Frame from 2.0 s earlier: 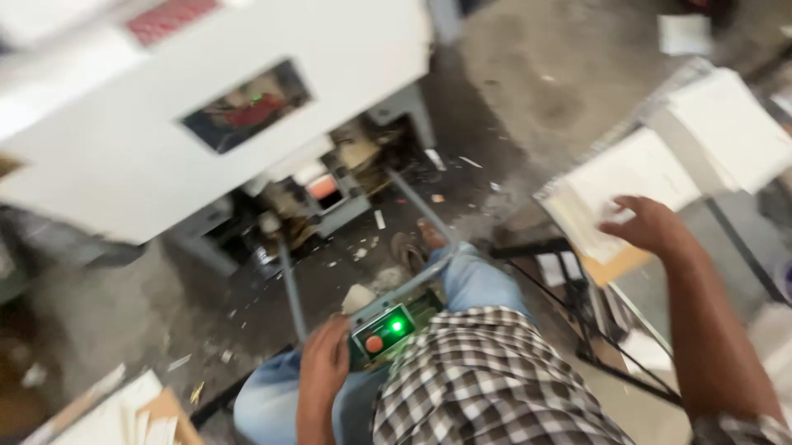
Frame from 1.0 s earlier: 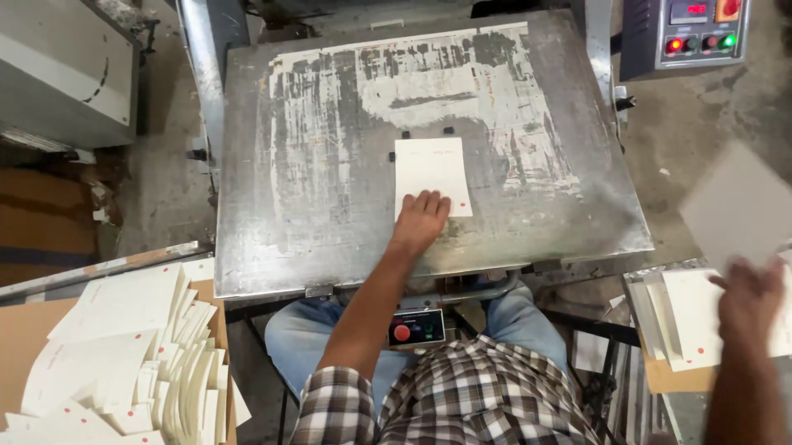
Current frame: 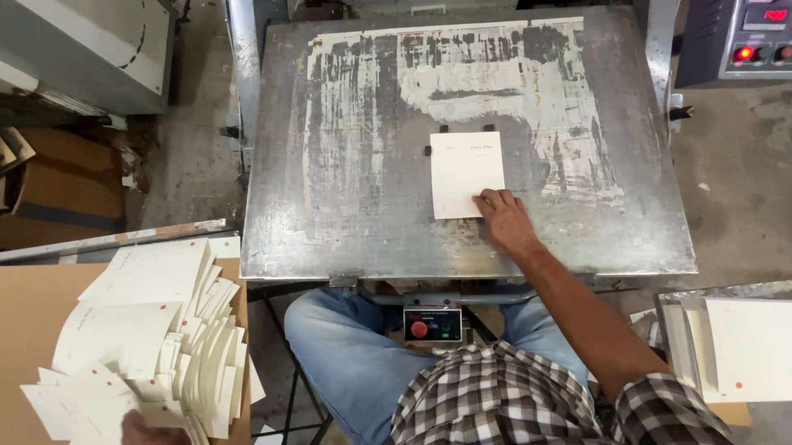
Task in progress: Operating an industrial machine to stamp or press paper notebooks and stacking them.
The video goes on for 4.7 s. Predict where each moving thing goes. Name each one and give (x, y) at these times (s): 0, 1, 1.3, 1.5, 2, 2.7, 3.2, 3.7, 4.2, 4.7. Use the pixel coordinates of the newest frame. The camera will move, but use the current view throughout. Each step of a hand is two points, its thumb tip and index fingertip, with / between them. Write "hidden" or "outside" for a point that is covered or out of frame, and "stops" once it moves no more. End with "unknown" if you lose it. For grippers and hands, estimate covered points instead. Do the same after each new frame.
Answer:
cream printed notebook: (468, 174) (465, 152) (476, 62) hidden hidden hidden (474, 181) (469, 187) (28, 364) (115, 438)
cream printed notebook: (752, 346) (752, 346) (752, 346) (752, 346) (752, 346) (752, 346) outside (691, 182) (476, 186) (461, 178)
left hand: (177, 407)/(164, 423) (261, 364)/(244, 345) (309, 341)/(303, 320) (329, 327)/(327, 309) (349, 320)/(353, 305) (386, 299)/(395, 281) (467, 230)/(462, 192) (448, 202)/(463, 190) (79, 399)/(75, 384) (174, 442)/(155, 438)
right hand: (490, 223)/(477, 198) (470, 201)/(473, 159) (477, 112)/(488, 77) (509, 197)/(511, 183) (677, 349)/(723, 339) (709, 361)/(726, 346) (763, 364)/(762, 356) (697, 267)/(692, 255) (494, 236)/(483, 210) (488, 220)/(471, 200)

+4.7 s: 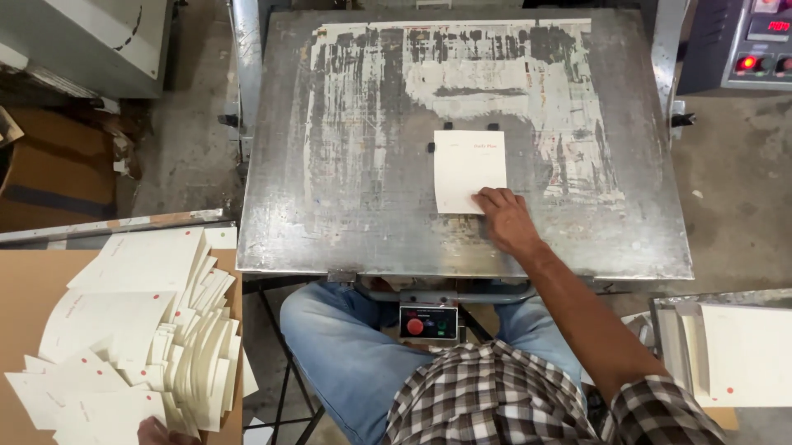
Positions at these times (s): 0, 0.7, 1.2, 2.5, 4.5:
cream printed notebook: (111, 420) (128, 397) (128, 397) (128, 397) hidden
cream printed notebook: (470, 172) (472, 175) (498, 24) hidden (130, 415)
left hand: (168, 427)/(149, 422) (219, 390)/(195, 378) (332, 321)/(327, 302) (390, 298)/(399, 283) (192, 421)/(170, 407)
right hand: (494, 216)/(478, 196) (463, 196)/(478, 168) (513, 114)/(526, 88) (719, 363)/(747, 347) (697, 341)/(707, 348)

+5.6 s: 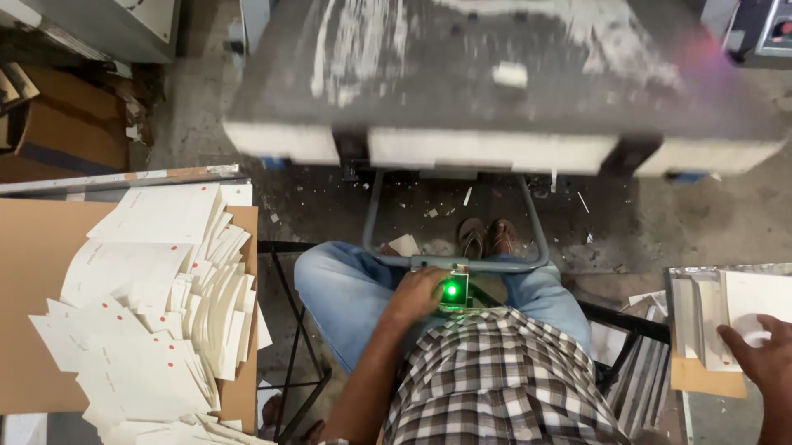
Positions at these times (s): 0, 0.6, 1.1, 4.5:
bunch of stained paper sheets: hidden (401, 73) (401, 73) (364, 70)
left hand: (441, 287)/(449, 271) (441, 289)/(447, 273) (442, 284)/(447, 270) (372, 147)/(369, 141)
right hand: (718, 329)/(764, 326) (720, 332)/(766, 331) (717, 320)/(766, 321) outside

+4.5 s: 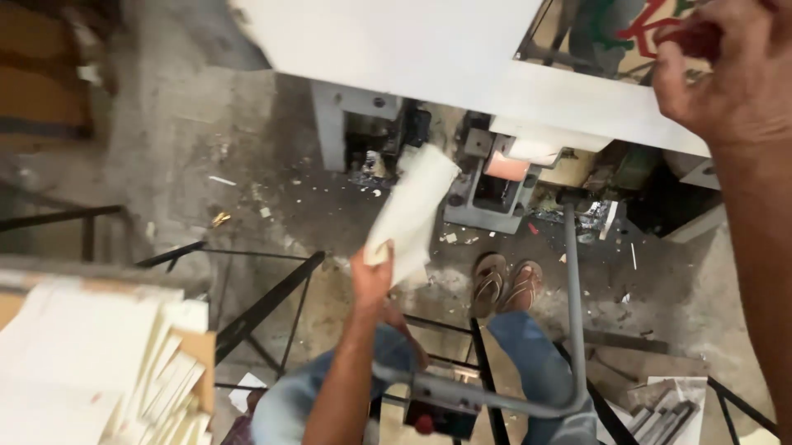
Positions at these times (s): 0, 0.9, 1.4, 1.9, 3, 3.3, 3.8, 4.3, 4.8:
bunch of stained paper sheets: (411, 213) outside outside outside hidden hidden hidden hidden hidden
left hand: (392, 244)/(389, 232) (253, 427)/(246, 396) outside outside (344, 374)/(340, 363) (343, 402)/(342, 389) (489, 411)/(502, 392) (496, 397)/(480, 375) (478, 386)/(465, 362)
right hand: (717, 73)/(738, 39) (382, 425)/(368, 367) (399, 392)/(388, 357) (438, 375)/(427, 344) (489, 394)/(484, 361) (509, 410)/(502, 378) outside/(611, 423) outside outside

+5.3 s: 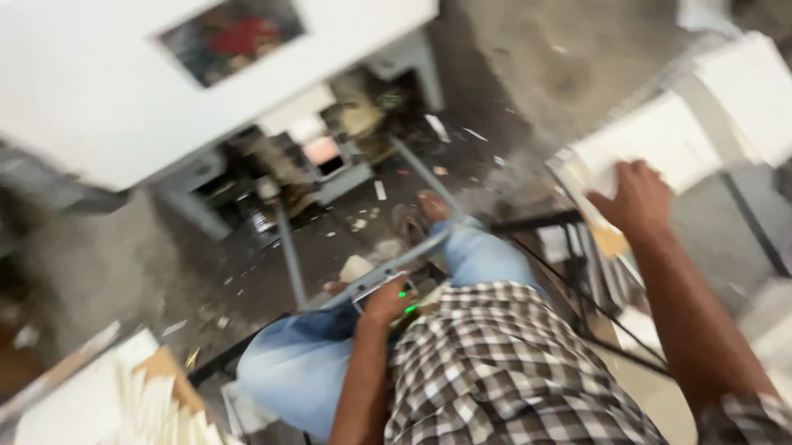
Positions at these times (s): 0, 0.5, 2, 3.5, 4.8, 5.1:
cream printed notebook: (643, 148) (655, 169) (358, 158) (380, 201) (347, 147) (348, 147)
left hand: (414, 294)/(407, 279) (407, 281)/(406, 269) (406, 300)/(410, 289) (328, 231)/(332, 225) (411, 315)/(412, 309) (408, 317)/(410, 310)
right hand: (588, 197)/(618, 175) (621, 202)/(646, 172) (393, 195)/(368, 182) (420, 202)/(419, 196) (380, 179)/(361, 156) (382, 182)/(360, 155)

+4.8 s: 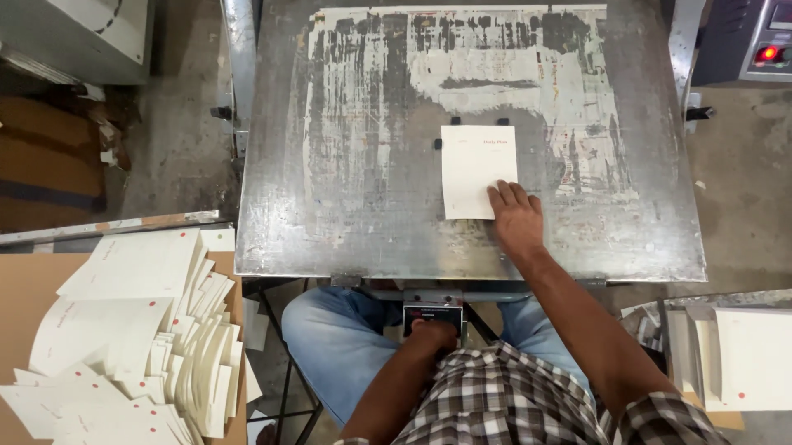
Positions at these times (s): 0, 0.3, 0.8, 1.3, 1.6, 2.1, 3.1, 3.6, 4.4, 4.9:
cream printed notebook: (479, 172) (479, 172) (478, 175) (478, 181) (487, 165) hidden hidden (492, 148) (475, 193) (19, 398)
cream printed notebook: (755, 358) (755, 358) (755, 358) (755, 358) (755, 358) (755, 358) (755, 358) (788, 346) (568, 211) (477, 183)
left hand: (449, 348)/(450, 342) (447, 349)/(448, 342) (444, 349)/(446, 344) (438, 319)/(438, 307) (438, 306)/(438, 293) (443, 339)/(448, 319) (444, 343)/(448, 317) (483, 215)/(480, 189) (446, 218)/(464, 203) (62, 430)/(54, 422)
right hand: (498, 216)/(492, 188) (498, 221)/(492, 187) (477, 225)/(492, 184) (481, 203)/(496, 172) (489, 168)/(506, 141) (587, 267)/(590, 262) (730, 364)/(746, 353) (748, 386)/(764, 374) (595, 268)/(590, 240) (506, 233)/(495, 207)

